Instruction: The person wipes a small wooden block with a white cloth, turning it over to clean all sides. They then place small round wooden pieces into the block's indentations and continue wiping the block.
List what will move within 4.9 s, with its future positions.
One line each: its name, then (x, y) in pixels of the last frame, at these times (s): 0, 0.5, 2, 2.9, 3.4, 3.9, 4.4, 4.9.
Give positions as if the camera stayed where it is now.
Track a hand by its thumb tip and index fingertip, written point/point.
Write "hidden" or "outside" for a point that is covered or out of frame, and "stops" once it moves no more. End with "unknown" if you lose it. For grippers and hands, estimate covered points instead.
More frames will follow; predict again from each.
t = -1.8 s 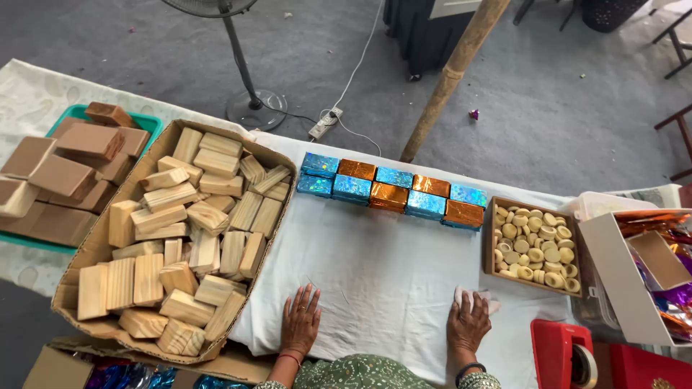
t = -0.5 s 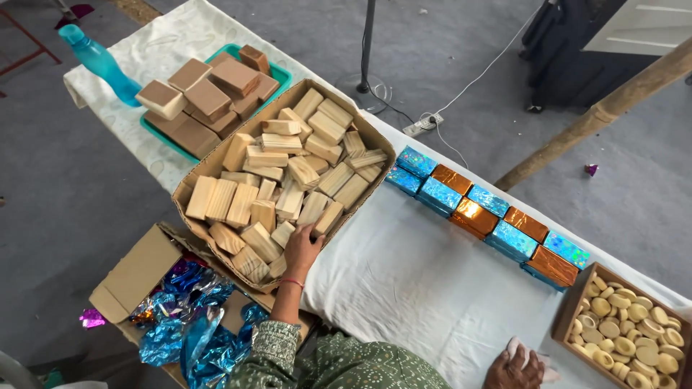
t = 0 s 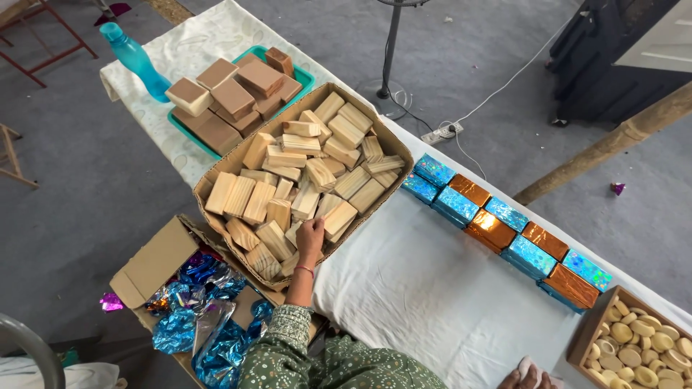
wooden block with two round hollows and swivel lid: (320, 174) (322, 178) (475, 313) (450, 308) (463, 316) (451, 317) (458, 317) (448, 290)
small white cloth: (536, 378) (534, 377) (554, 386) (479, 307) (510, 328) (514, 346) stops
left hand: (322, 216)/(321, 222) (329, 193)/(313, 184) (455, 324)/(464, 287) (440, 324)/(451, 282) (440, 327)/(450, 285) (458, 309)/(456, 284) (459, 299)/(467, 312) (443, 265)/(458, 276)

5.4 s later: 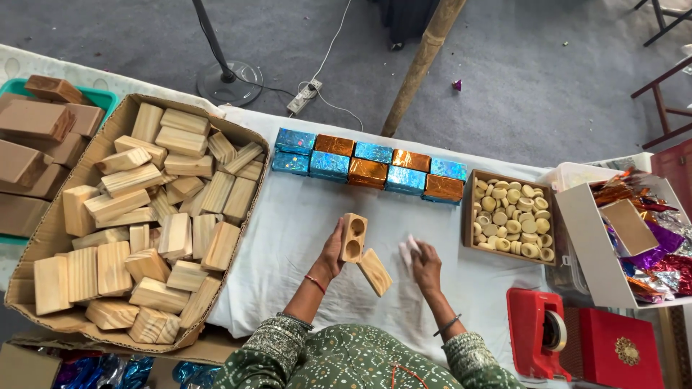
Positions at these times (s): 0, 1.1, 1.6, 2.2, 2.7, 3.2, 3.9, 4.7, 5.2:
wooden block with two round hollows and swivel lid: (355, 241) (372, 228) (361, 243) (361, 235) (358, 224) (354, 243) (359, 218) (367, 221) (371, 237)
small white cloth: (410, 250) (378, 259) (381, 226) (381, 211) (373, 235) (371, 229) (363, 238) (371, 259) (374, 240)
left hand: (341, 218)/(358, 226) (366, 233)/(368, 210) (367, 220)/(380, 233) (352, 213)/(373, 220) (349, 216)/(356, 202) (354, 227)/(370, 235) (343, 210)/(361, 200) (356, 219)/(365, 203) (365, 220)/(380, 232)
right hand: (412, 252)/(414, 240) (381, 240)/(374, 233) (379, 245)/(369, 237) (383, 223)/(386, 205) (377, 230)/(382, 225) (369, 249)/(363, 236) (364, 245)/(366, 230) (372, 249)/(366, 241) (369, 262)/(361, 253)

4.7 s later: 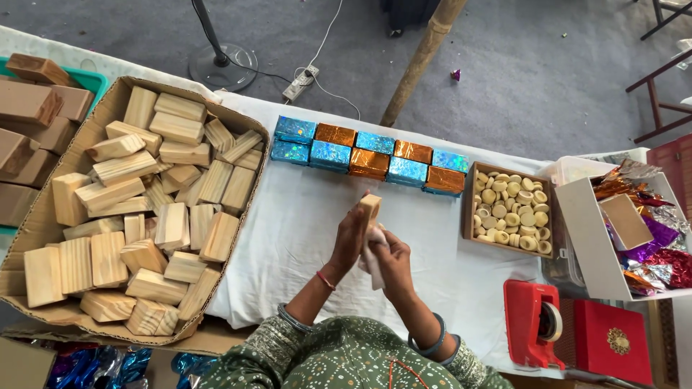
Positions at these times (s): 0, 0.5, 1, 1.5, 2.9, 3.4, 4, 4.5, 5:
wooden block with two round hollows and swivel lid: (370, 213) (372, 229) (362, 212) (365, 221) (364, 253) (377, 237) (372, 235) (364, 239) (367, 229)
small white cloth: (375, 251) (378, 233) (391, 226) (375, 228) (375, 223) (387, 242) (383, 216) (383, 219) (397, 218)
left hand: (360, 211)/(368, 194) (367, 211)/(380, 223) (349, 201)/(365, 197) (355, 216)/(372, 216) (351, 219)/(373, 240) (380, 257)/(373, 232) (374, 251)/(366, 233) (366, 245)/(360, 241) (349, 217)/(361, 225)
right hand: (374, 241)/(368, 233) (371, 254)/(363, 245) (388, 233)/(394, 219) (379, 236)/(383, 221) (376, 239)/(376, 222) (386, 243)/(387, 231) (383, 219)/(384, 210) (383, 226)/(384, 214) (395, 215)/(392, 208)

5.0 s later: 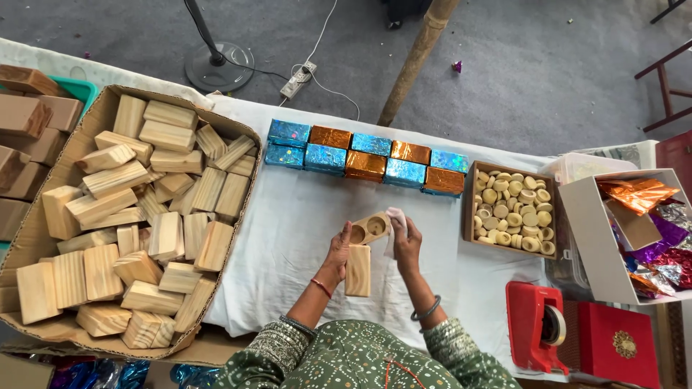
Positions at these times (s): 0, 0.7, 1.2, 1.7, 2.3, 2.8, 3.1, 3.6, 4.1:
wooden block with two round hollows and swivel lid: (367, 232) (361, 232) (377, 238) (366, 231) (370, 237) (346, 227) (366, 236) (359, 246) (362, 244)
small white cloth: (397, 221) (382, 222) (389, 229) (397, 240) (393, 223) (369, 260) (399, 241) (368, 227) (381, 203)
left hand: (348, 221)/(361, 228) (344, 224)/(356, 229) (360, 239)/(372, 240) (353, 228)/(367, 239) (358, 218)/(361, 210) (333, 217)/(330, 213) (358, 234)/(346, 227) (356, 244)/(353, 238) (356, 242)/(355, 237)
right hand: (394, 219)/(392, 211) (381, 231)/(379, 217) (372, 245)/(386, 223) (396, 246)/(397, 235) (384, 224)/(383, 215) (368, 260)/(370, 243) (396, 246)/(402, 233) (367, 237)/(367, 221) (381, 211)/(383, 197)

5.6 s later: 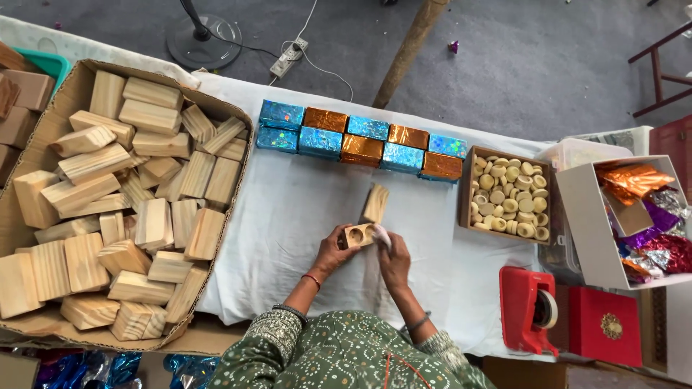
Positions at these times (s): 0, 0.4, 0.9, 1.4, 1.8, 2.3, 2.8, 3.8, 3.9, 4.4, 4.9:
wooden block with two round hollows and swivel lid: (360, 234) (353, 227) (349, 234) (361, 226) (362, 220) (361, 238) (352, 226) (359, 236) (359, 220) (367, 250) (358, 251)
small white cloth: (382, 236) (371, 249) (358, 244) (373, 262) (370, 260) (366, 248) (388, 241) (394, 227) (360, 236) (382, 217) (391, 242)
left hand: (360, 248)/(352, 225) (364, 240)/(352, 215) (338, 207)/(358, 207) (360, 231)/(364, 201) (355, 211)/(367, 212) (362, 210)/(371, 230) (335, 199)/(359, 195) (344, 208)/(364, 203) (347, 210)/(369, 210) (379, 239)/(382, 233) (358, 224)/(366, 225)
right hand: (382, 242)/(385, 233) (369, 246)/(363, 239) (356, 259)/(354, 249) (370, 249)/(361, 249) (367, 249)/(358, 238) (363, 264)/(353, 256) (390, 237)/(387, 226) (389, 233)/(393, 220) (362, 251)/(366, 233) (379, 217)/(376, 208) (388, 239)/(386, 233)

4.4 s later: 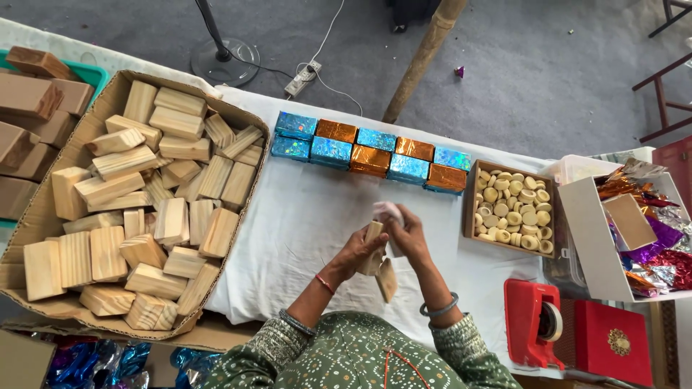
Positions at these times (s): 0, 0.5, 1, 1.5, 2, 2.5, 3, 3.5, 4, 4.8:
wooden block with two round hollows and swivel lid: (373, 249) (364, 249) (359, 246) (351, 238) (358, 236) (356, 226) (347, 231) (354, 227) (364, 236) (352, 238)
small white cloth: (388, 217) (397, 243) (379, 264) (380, 235) (362, 249) (390, 238) (354, 254) (377, 249) (363, 252) (383, 237)
left hand: (385, 237)/(388, 233) (364, 223)/(373, 225) (356, 217)/(365, 217) (342, 214)/(342, 204) (345, 217)/(346, 221) (354, 224)/(347, 195) (355, 213)/(348, 198) (361, 217)/(360, 201) (359, 220)/(370, 209) (342, 222)/(335, 208)
right hand: (386, 217)/(382, 209) (393, 239)/(392, 234) (379, 260)/(368, 261) (384, 239)/(379, 234) (368, 265)/(360, 253) (388, 236)/(393, 228) (361, 260)/(356, 246) (376, 249)/(373, 240) (371, 256)/(369, 240) (385, 245)/(387, 231)

